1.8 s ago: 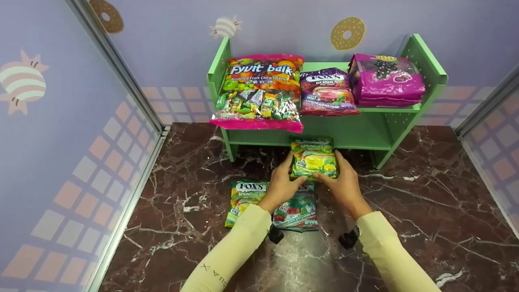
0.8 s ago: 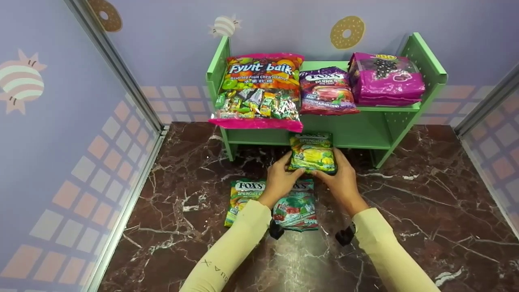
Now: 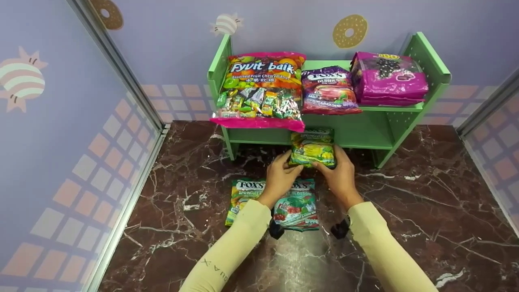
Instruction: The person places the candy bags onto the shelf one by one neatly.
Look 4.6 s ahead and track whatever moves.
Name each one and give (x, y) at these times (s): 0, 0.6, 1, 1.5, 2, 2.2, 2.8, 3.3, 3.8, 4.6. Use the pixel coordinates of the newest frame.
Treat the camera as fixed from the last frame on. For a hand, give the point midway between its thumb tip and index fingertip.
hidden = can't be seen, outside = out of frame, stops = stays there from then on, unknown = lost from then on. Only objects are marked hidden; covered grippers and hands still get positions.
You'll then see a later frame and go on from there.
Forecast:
green Fox's Spring Tea candy bag: (312, 148) (314, 143) (315, 141) (317, 138) (318, 137) (319, 136) (318, 134) (320, 135) (325, 134) (333, 133)
left hand: (294, 154) (294, 155) (298, 155) (300, 154) (302, 152) (301, 153) (303, 189) (304, 212) (303, 217) (304, 217)
right hand: (320, 147) (321, 143) (322, 141) (324, 138) (325, 136) (325, 136) (305, 142) (294, 147) unknown

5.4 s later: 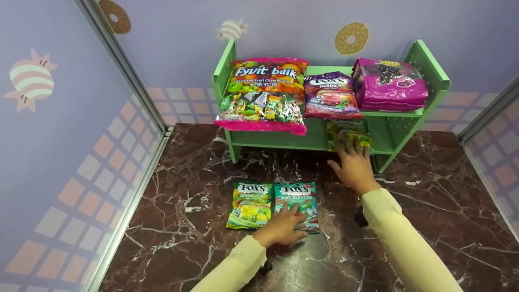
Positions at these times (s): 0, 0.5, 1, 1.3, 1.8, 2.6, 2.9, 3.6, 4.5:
green Fox's Spring Tea candy bag: (349, 136) (357, 136) (362, 136) (368, 135) (371, 136) stops
right hand: (329, 146) (336, 145) (342, 145) (346, 146) (348, 146) (324, 173) (318, 190) (321, 204) (314, 210)

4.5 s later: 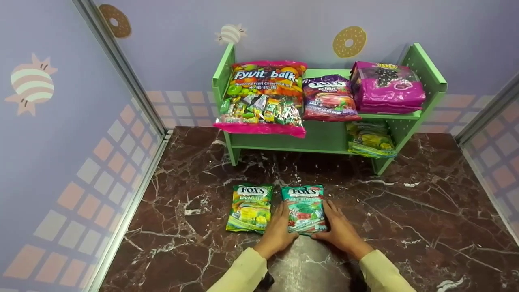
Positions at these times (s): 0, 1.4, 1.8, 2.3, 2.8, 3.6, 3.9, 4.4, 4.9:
teal Fox's Mint Blossom candy bag: (305, 209) (307, 197) (308, 189) (309, 179) (312, 170) (316, 160) (316, 156) (318, 151) (320, 148)
left hand: (289, 213) (290, 200) (291, 192) (292, 183) (294, 173) (299, 160) (300, 157) (304, 152) (304, 150)
right hand: (314, 212) (317, 201) (319, 193) (321, 185) (323, 174) (326, 163) (326, 159) (327, 156) (329, 153)

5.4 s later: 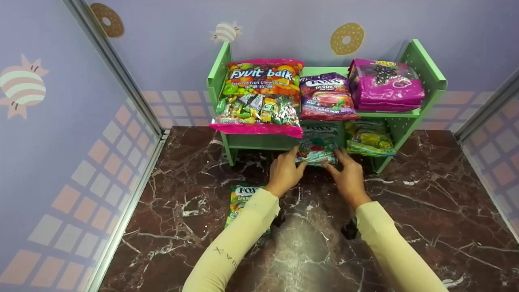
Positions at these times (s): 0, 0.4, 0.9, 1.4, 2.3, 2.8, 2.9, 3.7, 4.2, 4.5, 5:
green Fox's Spring Tea candy bag: (242, 200) (242, 200) (242, 200) (242, 200) (242, 200) (242, 200) (242, 200) (240, 217) stops
left hand: (302, 149) (302, 151) (305, 152) (306, 151) (291, 163) (281, 177) (279, 179) (255, 193) (242, 201) (238, 205) (239, 213)
right hand: (326, 152) (324, 148) (323, 145) (323, 143) (313, 153) (297, 172) (294, 175) (271, 195) (261, 204) (258, 207) (257, 214)

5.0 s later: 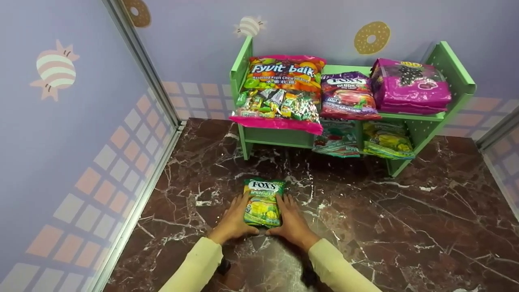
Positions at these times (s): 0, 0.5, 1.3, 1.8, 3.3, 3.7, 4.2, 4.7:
green Fox's Spring Tea candy bag: (264, 203) (263, 202) (265, 200) (265, 198) (275, 187) (277, 182) (279, 174) (280, 168)
left hand: (252, 206) (249, 205) (251, 201) (252, 199) (258, 188) (260, 183) (262, 175) (263, 169)

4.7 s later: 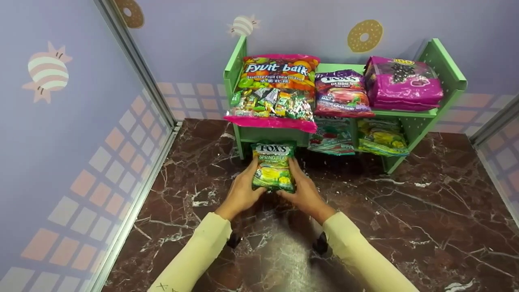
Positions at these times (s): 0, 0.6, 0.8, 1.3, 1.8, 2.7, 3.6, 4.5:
green Fox's Spring Tea candy bag: (273, 166) (275, 159) (276, 156) (277, 151) (278, 147) (277, 142) stops
left hand: (259, 168) (262, 160) (263, 157) (265, 152) (266, 146) (267, 141) (267, 140) (271, 135)
right hand: (281, 170) (284, 162) (284, 159) (286, 154) (286, 151) (285, 144) (287, 139) (288, 134)

